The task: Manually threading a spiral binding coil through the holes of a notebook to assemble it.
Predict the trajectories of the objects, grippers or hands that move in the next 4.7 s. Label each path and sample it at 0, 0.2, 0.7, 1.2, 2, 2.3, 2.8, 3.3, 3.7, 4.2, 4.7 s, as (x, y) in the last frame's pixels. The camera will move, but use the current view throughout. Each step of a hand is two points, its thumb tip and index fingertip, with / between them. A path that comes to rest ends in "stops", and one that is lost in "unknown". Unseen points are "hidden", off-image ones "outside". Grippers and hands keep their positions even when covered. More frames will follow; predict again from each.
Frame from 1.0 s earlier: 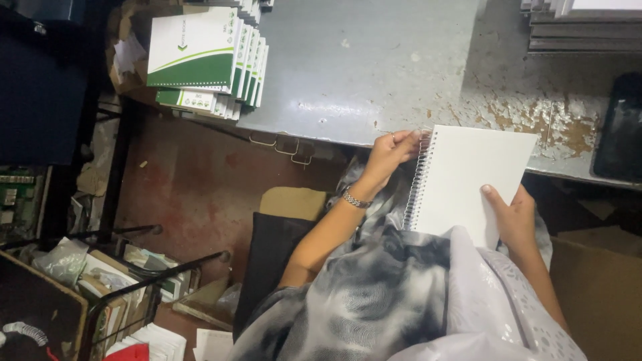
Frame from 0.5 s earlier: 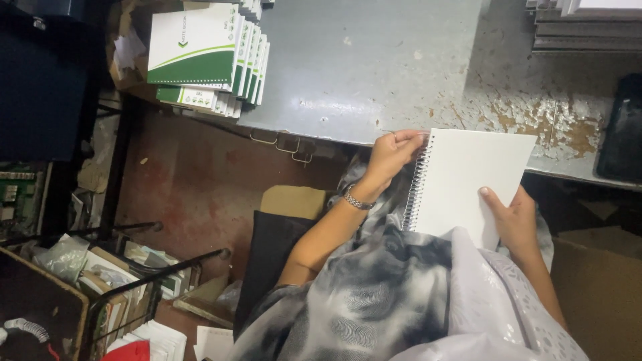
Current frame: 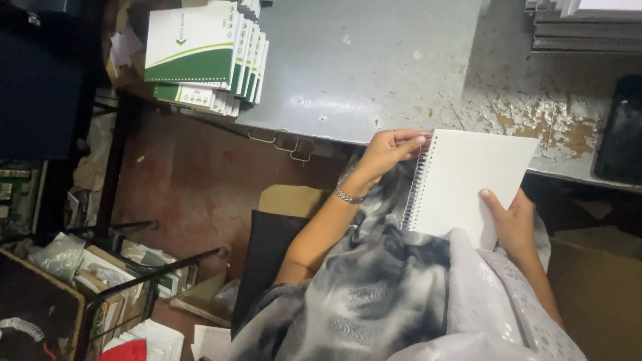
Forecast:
white spiral-bound notebook: (466, 189) (465, 187) (467, 186) (466, 185) (476, 178) (479, 169) (484, 163) (477, 169) (478, 170) (478, 176) (484, 160)
left hand: (424, 142)/(428, 133) (422, 138)/(430, 135) (424, 134)/(432, 131) (421, 136)/(424, 132) (421, 126)/(436, 122) (438, 157)/(427, 145) (439, 178)/(429, 145) (424, 177)/(423, 165) (425, 176)/(425, 169) (401, 135)/(436, 146) (433, 154)/(444, 132)
right hand: (486, 192)/(492, 185) (485, 193)/(492, 183) (486, 190)/(494, 180) (485, 191)/(490, 183) (496, 184)/(500, 177) (500, 171)/(507, 162) (502, 176)/(515, 152) (487, 191)/(501, 176) (485, 188)/(500, 173) (493, 208)/(484, 214) (506, 187)/(514, 166)

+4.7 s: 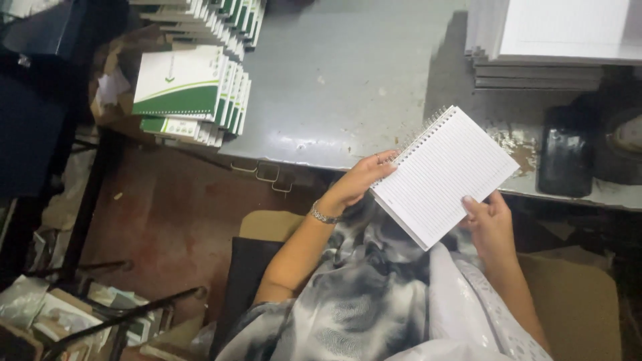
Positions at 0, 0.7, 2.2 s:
white spiral-bound notebook: (443, 176) (586, 5) hidden
left hand: (397, 170)/(407, 153) (344, 157)/(366, 155) (310, 167)/(317, 164)
right hand: (465, 201)/(471, 183) (598, 37)/(637, 36) (487, 184)/(479, 188)

